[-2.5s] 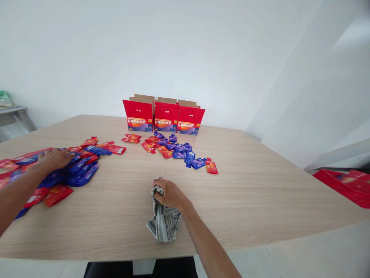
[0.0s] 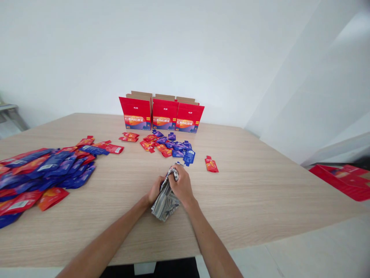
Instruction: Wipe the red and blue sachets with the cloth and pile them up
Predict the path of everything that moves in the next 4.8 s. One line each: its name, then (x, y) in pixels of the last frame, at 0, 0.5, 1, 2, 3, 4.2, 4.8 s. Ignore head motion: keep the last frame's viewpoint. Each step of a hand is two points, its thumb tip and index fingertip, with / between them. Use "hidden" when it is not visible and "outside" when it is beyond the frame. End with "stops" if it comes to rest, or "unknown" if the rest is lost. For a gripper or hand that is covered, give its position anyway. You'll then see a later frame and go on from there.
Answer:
grey striped cloth: (166, 199) (165, 207) (167, 197) (165, 209) (166, 195) stops
left hand: (170, 182)/(168, 182) (162, 175)/(163, 178) (166, 182)/(165, 183) (162, 170)/(165, 174) unknown
right hand: (172, 174)/(169, 173) (165, 180)/(162, 180) (173, 172)/(171, 172) (165, 180)/(162, 180) (174, 172)/(171, 172) stops

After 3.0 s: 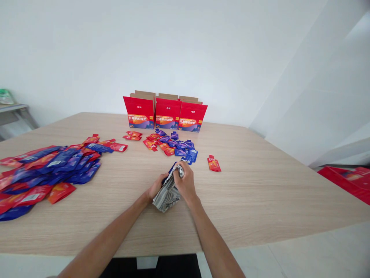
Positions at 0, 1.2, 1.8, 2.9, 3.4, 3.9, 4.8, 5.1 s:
grey striped cloth: (168, 192) (169, 191) (168, 193) (168, 217) (168, 214) (168, 214) (167, 218) (168, 218)
blue sachet: hidden (171, 172) (171, 172) (152, 162) (53, 150) (58, 153) hidden hidden
right hand: (175, 170)/(173, 170) (176, 169)/(174, 169) (174, 170)/(172, 170) (160, 191)/(156, 191) (162, 188)/(158, 189) (161, 188)/(157, 188) (157, 193)/(155, 189) (158, 193)/(157, 192)

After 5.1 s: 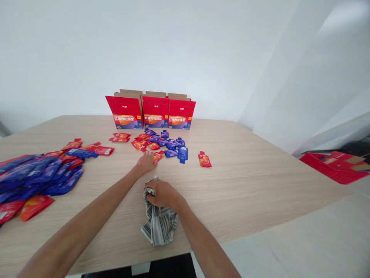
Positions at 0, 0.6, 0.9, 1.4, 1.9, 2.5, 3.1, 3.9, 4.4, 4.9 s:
grey striped cloth: (159, 221) (155, 206) (159, 195) (155, 204) (156, 218) (157, 219) (155, 210) (153, 206) (153, 219) (155, 218)
red sachet: (157, 157) (152, 172) (149, 187) (149, 176) (144, 170) (144, 171) (148, 169) (150, 171) (144, 169) (144, 169)
left hand: (156, 162)/(154, 155) (152, 172)/(157, 176) (160, 182)/(160, 188) (155, 179)/(158, 182) (149, 174)/(150, 179) (148, 173)/(152, 179) (154, 170)/(157, 168) (156, 172)/(162, 172) (152, 168)/(158, 172) (149, 167)/(156, 171)
right hand: (148, 196)/(146, 195) (157, 179)/(153, 179) (167, 169)/(164, 169) (158, 177)/(157, 177) (151, 190)/(148, 190) (151, 190)/(149, 190) (153, 184)/(151, 184) (155, 180)/(153, 180) (149, 190)/(145, 190) (150, 189)/(147, 189)

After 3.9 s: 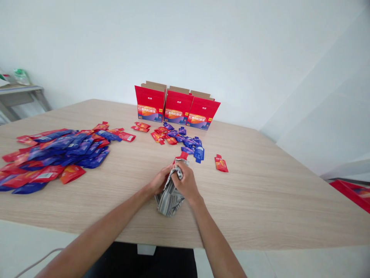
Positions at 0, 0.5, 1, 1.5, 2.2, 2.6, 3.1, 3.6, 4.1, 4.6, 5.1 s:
grey striped cloth: (170, 196) (169, 208) (171, 208) (170, 205) (171, 207) (170, 208) (170, 211) (171, 206) (166, 189) (166, 192) (173, 184)
red sachet: (179, 162) (174, 159) (173, 160) (90, 118) hidden hidden hidden hidden hidden hidden hidden
red sachet: (157, 137) (157, 137) (157, 137) (157, 137) (157, 137) (157, 137) (159, 140) (166, 156) (169, 157) (169, 158) (171, 165)
left hand: (176, 165)/(180, 166) (171, 160)/(176, 165) (168, 159)/(174, 164) (93, 123)/(86, 116) unknown
right hand: (174, 172)/(172, 172) (167, 180)/(164, 180) (168, 179)/(166, 179) (169, 180)/(166, 179) (168, 181)/(164, 180) (165, 184)/(161, 181) (161, 186)/(158, 181) (165, 182)/(162, 179) (173, 170)/(169, 167) (167, 175)/(164, 168) (177, 167)/(173, 164)

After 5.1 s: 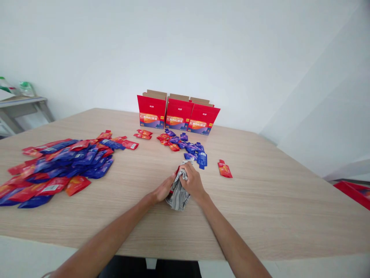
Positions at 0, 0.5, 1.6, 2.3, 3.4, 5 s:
grey striped cloth: (179, 192) (177, 201) (180, 210) (182, 217) (181, 211) (181, 201)
right hand: (182, 174)/(178, 172) (177, 181)/(172, 180) (177, 188)/(172, 187) (173, 195)/(169, 194) (178, 188)/(173, 186) (182, 181)/(178, 179)

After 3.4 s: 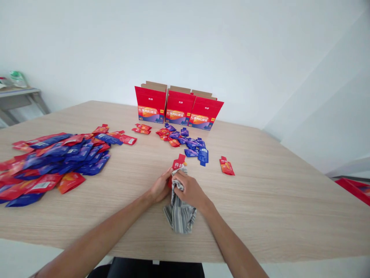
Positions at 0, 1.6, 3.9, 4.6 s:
grey striped cloth: (181, 211) (181, 200) (181, 218) (181, 214)
red sachet: (177, 166) (176, 178) hidden hidden
red sachet: (142, 131) (142, 131) (158, 143) (154, 153)
left hand: (176, 169)/(180, 168) (179, 173)/(183, 169) (159, 147)/(159, 144) (157, 156)/(150, 148)
right hand: (177, 186)/(172, 184) (182, 179)/(178, 177) (167, 197)/(165, 191) (171, 192)/(166, 188)

